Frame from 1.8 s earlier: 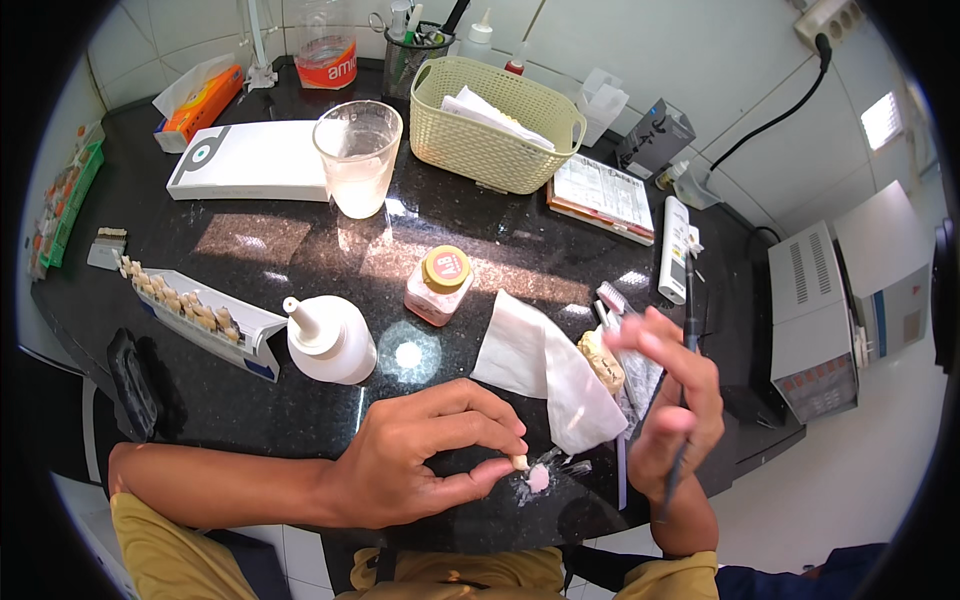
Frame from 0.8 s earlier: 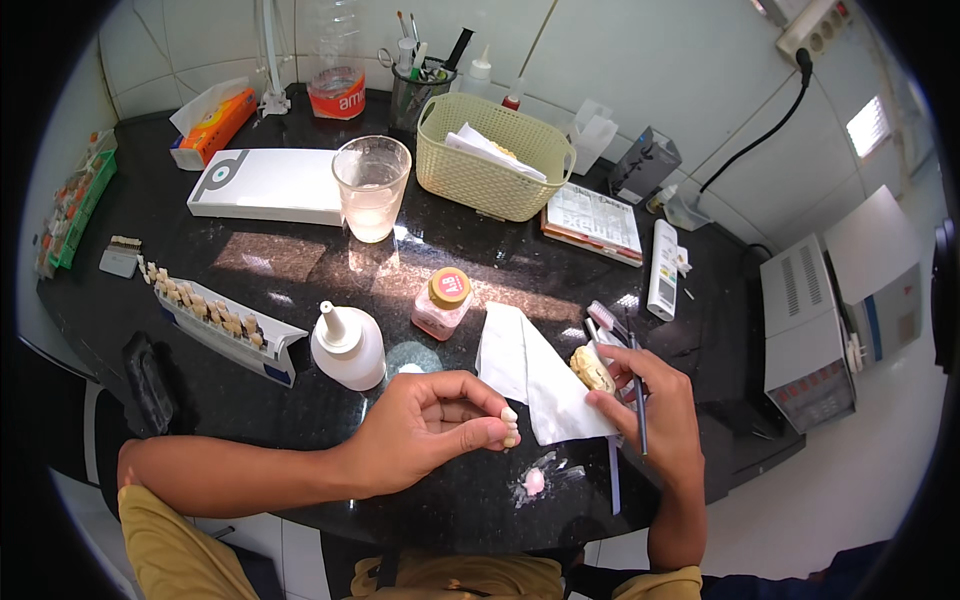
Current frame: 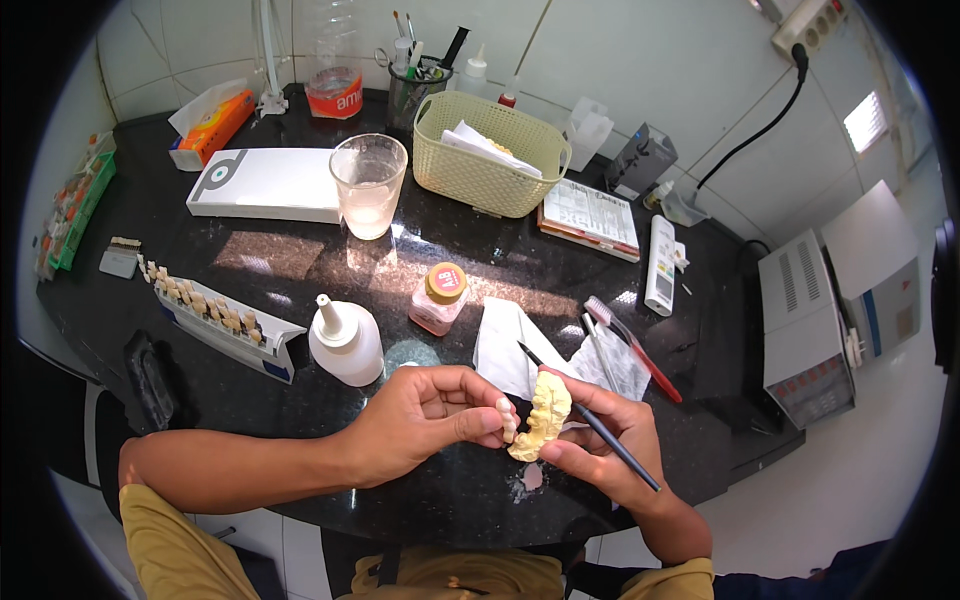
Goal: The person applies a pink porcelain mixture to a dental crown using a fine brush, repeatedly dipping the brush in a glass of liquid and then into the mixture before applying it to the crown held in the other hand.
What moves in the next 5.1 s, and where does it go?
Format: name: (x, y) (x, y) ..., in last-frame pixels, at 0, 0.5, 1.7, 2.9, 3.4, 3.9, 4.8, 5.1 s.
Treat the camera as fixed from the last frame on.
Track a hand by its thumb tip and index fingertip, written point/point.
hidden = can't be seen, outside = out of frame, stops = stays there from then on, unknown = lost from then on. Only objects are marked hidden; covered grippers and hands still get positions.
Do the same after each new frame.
fine black brush: (591, 420) (583, 423) (580, 441) (575, 450) stops
small white dental crown: (507, 418) (511, 428) (512, 450) (515, 449) (514, 449) (511, 447) (512, 453) (512, 454)
yellow plaster dental model: (545, 415) (532, 421) (533, 439) stops
left hand: (496, 415)/(506, 410) (503, 431)/(509, 425) (499, 456)/(508, 446) (504, 446)/(504, 452) (504, 446)/(506, 447) (497, 447)/(509, 442) (497, 461)/(512, 446) (496, 460)/(511, 445)
right hand: (541, 450)/(543, 371) (530, 456)/(533, 377) (516, 493)/(544, 403) (528, 485)/(533, 394) (524, 485)/(537, 392) (516, 494)/(544, 396) (515, 487)/(549, 411) (517, 488)/(551, 413)

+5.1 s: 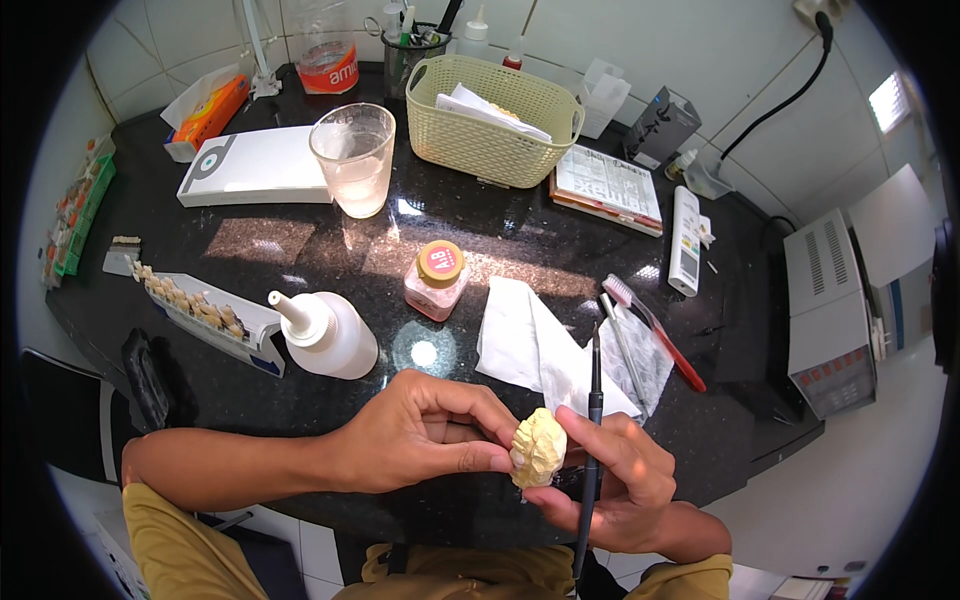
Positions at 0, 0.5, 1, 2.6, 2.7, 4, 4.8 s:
fine black brush: (593, 453) (594, 453) (595, 454) (409, 64) (397, 73) (687, 405) (609, 541)
small white dental crown: (516, 456) (516, 456) (516, 456) (518, 443) (521, 444) (504, 437) (504, 444)
yellow plaster dental model: (538, 447) (539, 445) (537, 446) (586, 365) stops
left hand: (498, 462)/(516, 445) (499, 461)/(514, 446) (499, 461)/(514, 446) (502, 448)/(512, 432) (504, 448)/(513, 432) (490, 445)/(504, 428) (487, 448)/(500, 432)
right hand: (521, 492)/(560, 413) (523, 489)/(562, 411) (526, 485)/(566, 410) (379, 101)/(412, 102) (374, 107)/(409, 106) (670, 391)/(674, 377) (573, 527)/(589, 517)

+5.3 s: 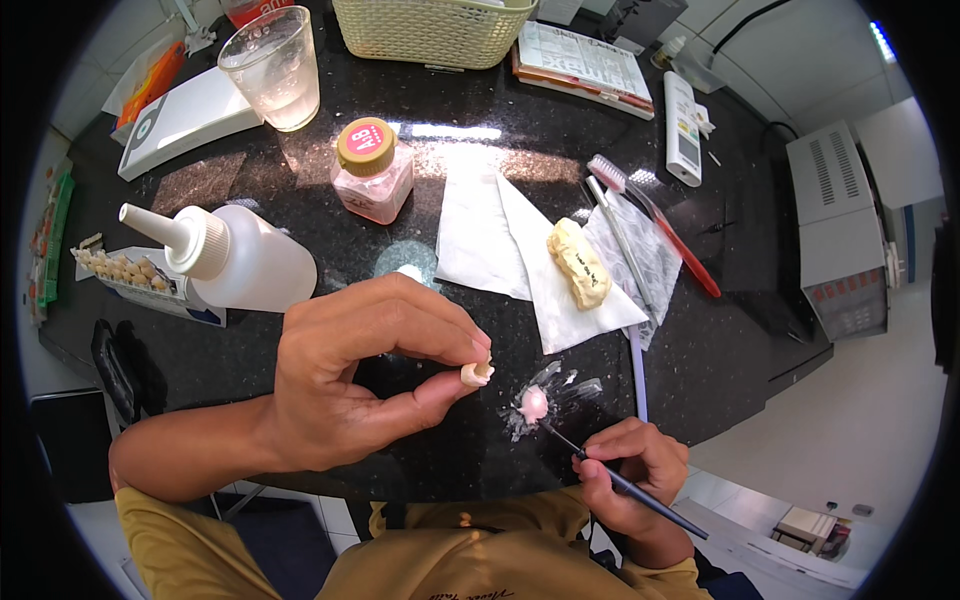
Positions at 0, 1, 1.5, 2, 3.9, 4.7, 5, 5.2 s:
fine black brush: (621, 483) (595, 492) (584, 493) (582, 493) (585, 491) outside outside (753, 147)
small white dental crown: (475, 374) (495, 403) (497, 408) (497, 410) hidden (509, 392) (523, 395) (502, 388)
left hand: (458, 380)/(469, 358) (474, 403)/(495, 388) stops
right hand: (578, 462)/(594, 451) (576, 512)/(607, 477) (546, 496)/(586, 474) (544, 492)/(580, 475) (553, 491)/(587, 469) outside outside (663, 86)/(697, 87)

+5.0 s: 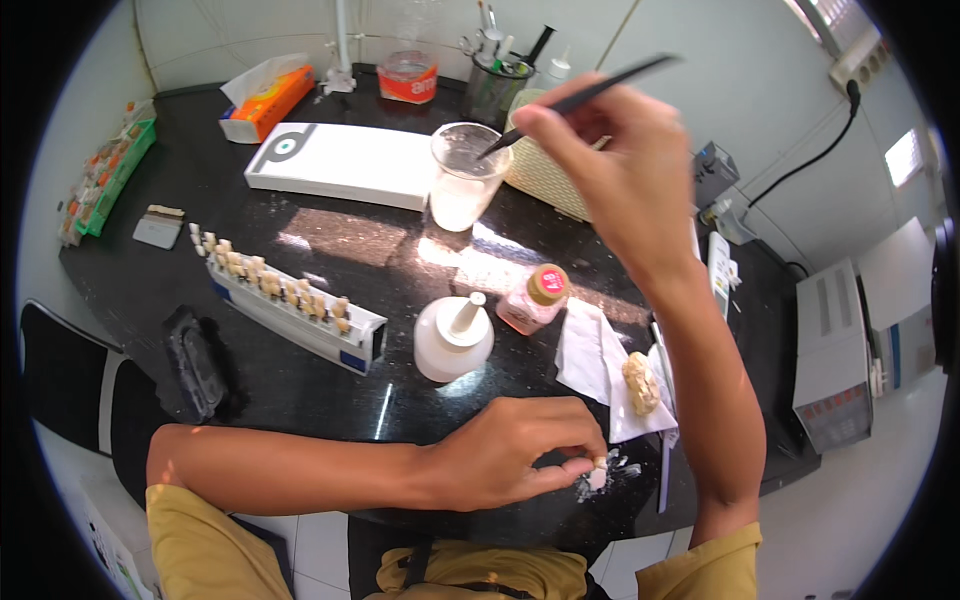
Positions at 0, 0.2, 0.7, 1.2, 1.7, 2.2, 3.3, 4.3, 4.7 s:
fine black brush: (570, 102) (757, 329) (703, 445) (643, 529) (635, 534) (636, 533) (644, 500) (623, 527) (630, 527)
small white dental crown: (600, 462) (587, 457) (575, 455) (576, 464) (578, 469) (578, 470) (573, 425) (577, 462) (580, 464)
left hand: (578, 466)/(591, 451) (572, 464)/(586, 450) (562, 458)/(576, 447) (555, 465)/(582, 452) (557, 468)/(582, 459) (557, 469)/(583, 458) (556, 432)/(571, 421) (557, 465)/(582, 452) (559, 466)/(586, 452)
right hand: (534, 128)/(556, 130) (722, 295)/(737, 294) (694, 433)/(699, 426) (624, 530)/(647, 515) (608, 530)/(633, 517) (614, 528)/(638, 518) (623, 492)/(635, 477) (600, 530)/(627, 516) (601, 530)/(627, 517)

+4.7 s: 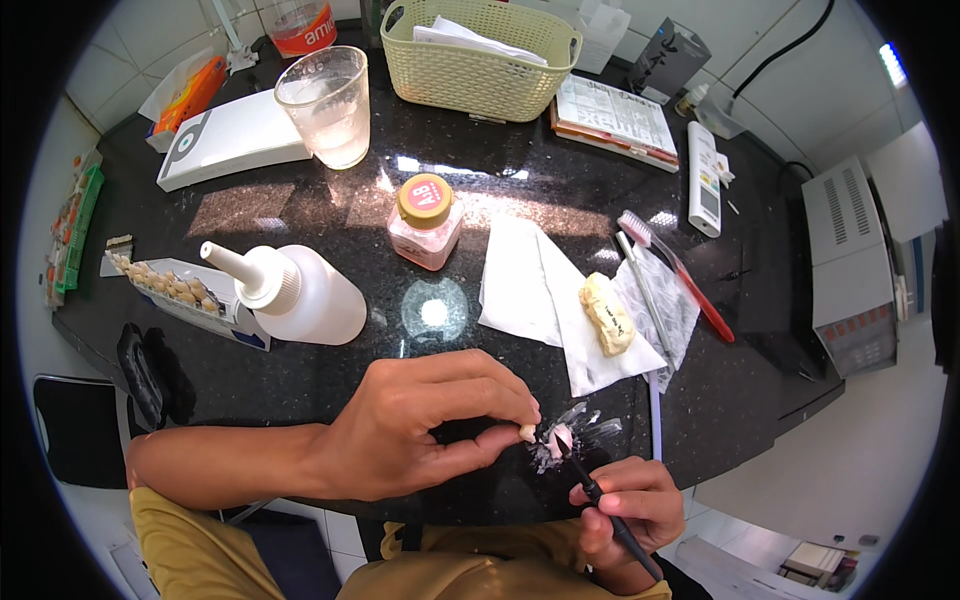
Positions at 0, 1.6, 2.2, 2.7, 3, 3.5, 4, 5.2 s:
small white dental crown: (528, 432) hidden (528, 435) (526, 436) (525, 437) (513, 449) stops
right hand: (572, 510)/(602, 494) (574, 519)/(607, 497) (564, 512)/(596, 500) (561, 511)/(591, 502) (602, 510)/(620, 492) (622, 501)/(633, 479) (614, 499)/(626, 477) (614, 499)/(626, 478)

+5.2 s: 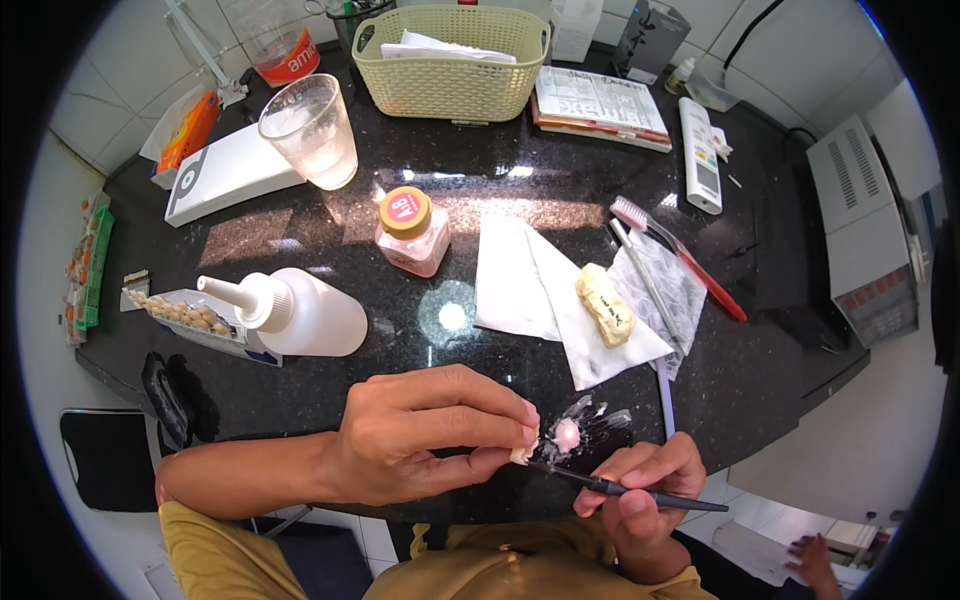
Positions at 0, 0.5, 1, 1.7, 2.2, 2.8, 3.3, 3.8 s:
fine black brush: (627, 489) (649, 475) (702, 379) outside (737, 322) (665, 485) (607, 511) (606, 508)
small white dental crown: (523, 449) (524, 447) (523, 424) (534, 396) (517, 402) (522, 416) (528, 426) (529, 426)
left hand: (503, 449)/(526, 434) (505, 445)/(524, 432) (512, 436)/(521, 414) (514, 407)/(524, 383) (502, 410)/(511, 387) (504, 422)/(518, 405) (507, 430)/(524, 413) (508, 432)/(525, 414)
right hand: (622, 494)/(637, 471) (659, 491)/(669, 463) (710, 392)/(719, 340) (325, 22)/(362, 11) (717, 310)/(721, 292) (649, 496)/(677, 471) (570, 523)/(618, 505) (569, 523)/(613, 504)

